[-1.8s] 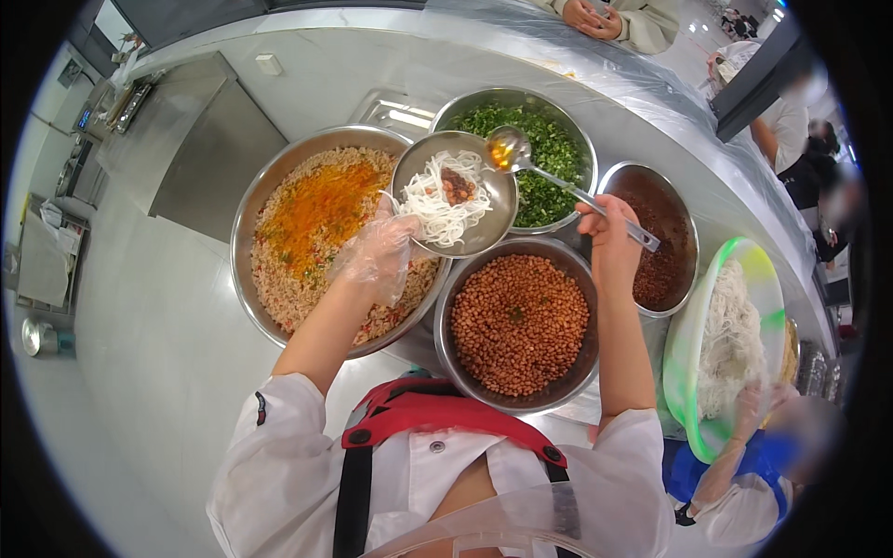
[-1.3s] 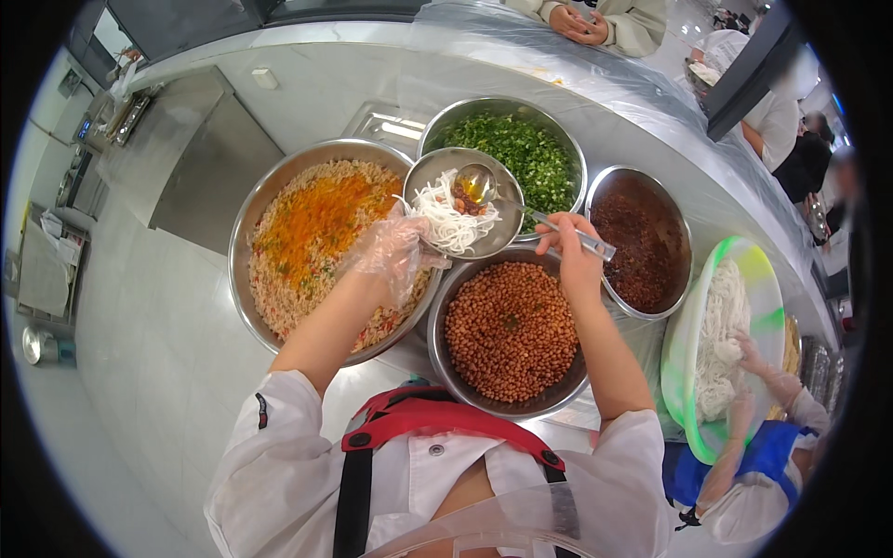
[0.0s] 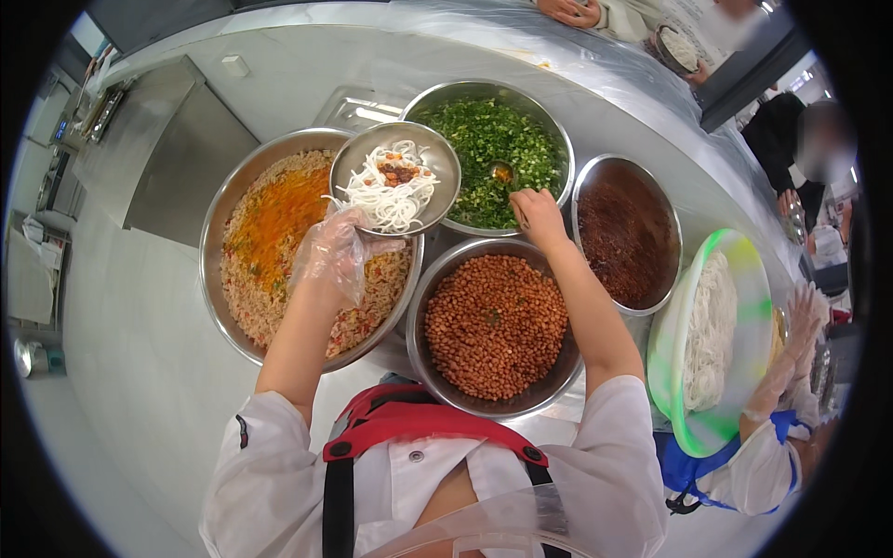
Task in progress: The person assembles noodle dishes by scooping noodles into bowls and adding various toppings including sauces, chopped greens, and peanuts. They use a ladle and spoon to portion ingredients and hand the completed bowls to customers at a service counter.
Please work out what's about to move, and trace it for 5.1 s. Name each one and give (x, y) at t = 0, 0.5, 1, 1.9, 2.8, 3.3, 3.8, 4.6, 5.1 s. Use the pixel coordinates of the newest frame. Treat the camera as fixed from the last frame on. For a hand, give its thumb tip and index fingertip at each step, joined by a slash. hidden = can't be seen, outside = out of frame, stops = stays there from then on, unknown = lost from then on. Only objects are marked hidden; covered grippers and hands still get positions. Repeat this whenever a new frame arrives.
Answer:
long-handled metal ladle: (512, 190) (505, 196) (400, 237) (348, 262) (470, 194) (645, 255) (620, 246) (559, 306) (523, 321)
small steel bowl of noodles: (395, 179) (364, 189) (336, 218) (222, 294) (352, 186) outside outside hidden hidden
left hand: (371, 215)/(375, 195) (340, 229)/(350, 210) (311, 261)/(309, 230) (218, 338)/(213, 313) (328, 228)/(335, 198) outside outside (556, 23)/(552, 39) (584, 10)/(557, 26)
right hand: (517, 205)/(515, 199) (518, 190)/(514, 193) (438, 279)/(423, 272) (343, 259)/(341, 259) (492, 271)/(483, 260) (665, 269)/(657, 264) (620, 256)/(620, 250) (561, 341)/(564, 331) (531, 335)/(528, 331)

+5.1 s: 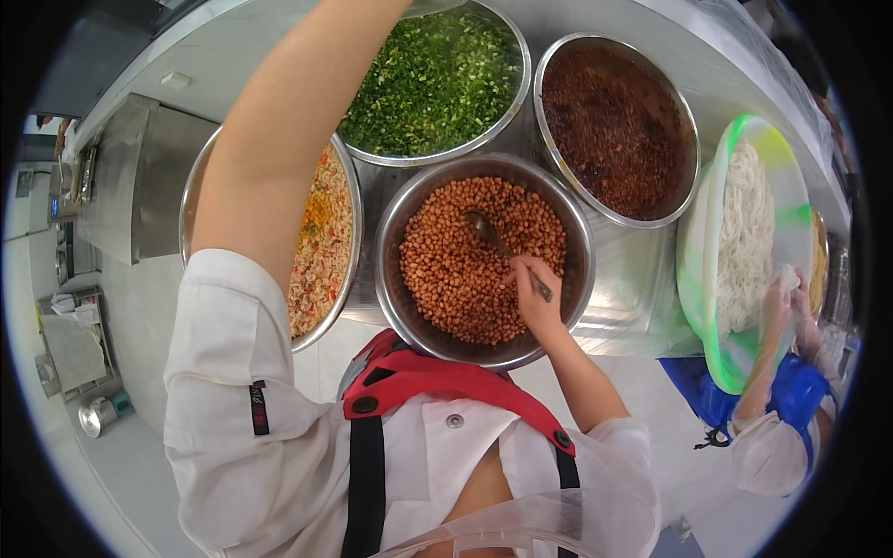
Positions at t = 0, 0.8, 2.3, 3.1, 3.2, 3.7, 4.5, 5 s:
long-handled metal ladle: (505, 252) (435, 108) (261, 211) (201, 238) (194, 243) (222, 205) (570, 206) (627, 142)
small steel bowl of noodles: hidden outside (210, 287) (191, 313) (192, 310) (217, 217) outside outside
left hand: outside (312, 11)/outside (236, 315)/(230, 288) (220, 332)/(205, 314) (221, 329)/(206, 310) (234, 254)/(232, 220) outside outside
right hand: (517, 267)/(514, 263) (442, 98)/(442, 107) (272, 212)/(272, 210) (195, 220)/(206, 221) (191, 228)/(201, 229) (276, 258)/(255, 245) (618, 223)/(603, 219) (654, 156)/(641, 152)

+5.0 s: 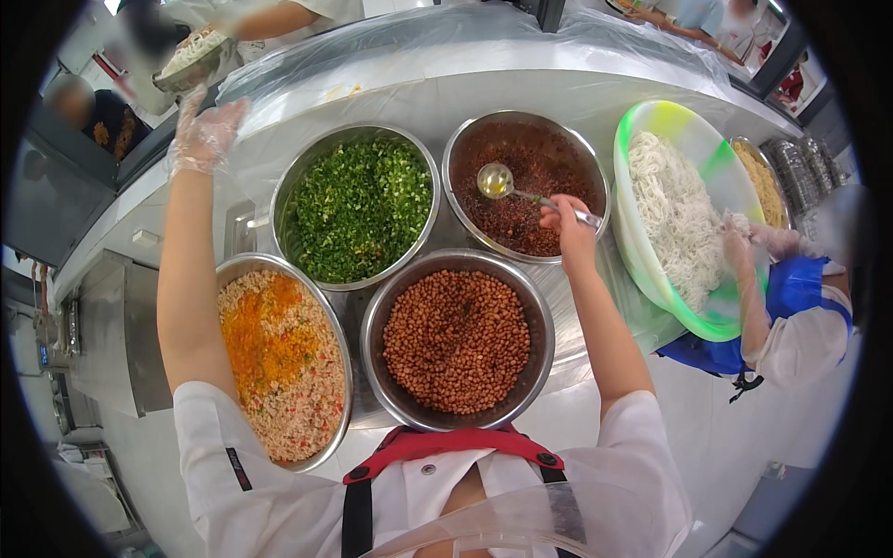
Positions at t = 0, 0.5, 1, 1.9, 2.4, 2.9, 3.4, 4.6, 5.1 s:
long-handled metal ladle: (533, 198) (512, 183) (537, 183) (515, 200) (535, 197) (543, 214) (486, 321) (389, 375) (358, 230)
small steel bowl of noodles: outside outside (374, 9) (329, 225) (306, 297) (303, 328) (277, 377) (326, 354) (284, 350)
left hand: (198, 95)/(217, 101) (308, 71)/(316, 82) (337, 24)/(342, 33) (303, 280)/(309, 252) (296, 341)/(298, 315) (302, 356)/(305, 326) (290, 393)/(289, 367) (334, 387)/(322, 344) (306, 381)/(293, 347)
right hand: (559, 198)/(548, 200) (514, 195)/(513, 192) (555, 180)/(549, 183) (523, 205)/(521, 202) (559, 190)/(552, 192) (572, 204)/(565, 204) (496, 314)/(495, 318) (426, 409)/(403, 402) (380, 240)/(374, 236)

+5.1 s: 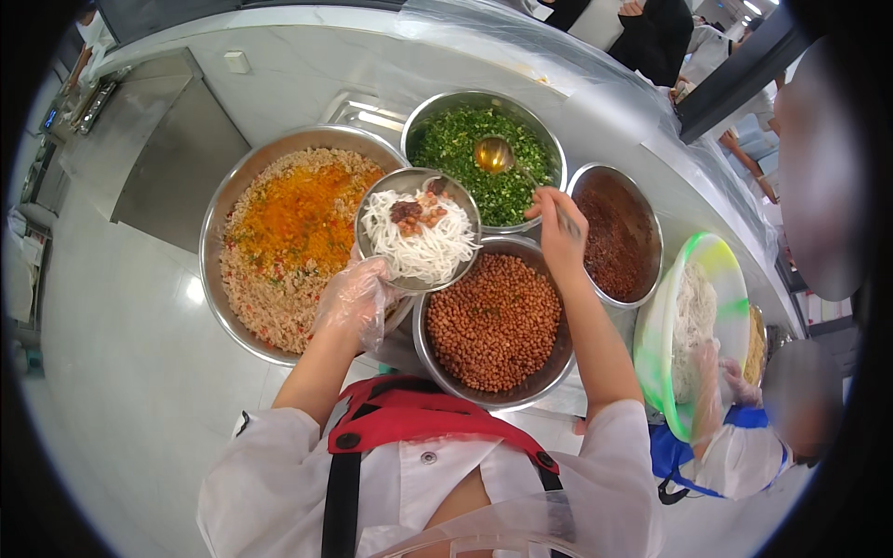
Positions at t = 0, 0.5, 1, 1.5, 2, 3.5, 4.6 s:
long-handled metal ladle: (527, 181) (473, 177) (483, 177) (360, 203) (328, 275) (567, 307) (526, 331)
small steel bowl of noodles: (417, 229) (365, 234) (378, 216) (262, 273) (199, 329) (445, 52) outside
left hand: (385, 274)/(379, 238) (339, 282)/(338, 261) (361, 258)/(356, 229) (264, 325)/(261, 291) (213, 377)/(207, 342) (408, 79)/(433, 72) (517, 18)/(506, 16)
right hand: (541, 200)/(535, 194) (478, 166)/(475, 173) (521, 205)/(507, 207) (391, 210)/(382, 211) (327, 270)/(327, 273) (599, 323)/(588, 321) (551, 341)/(540, 341)

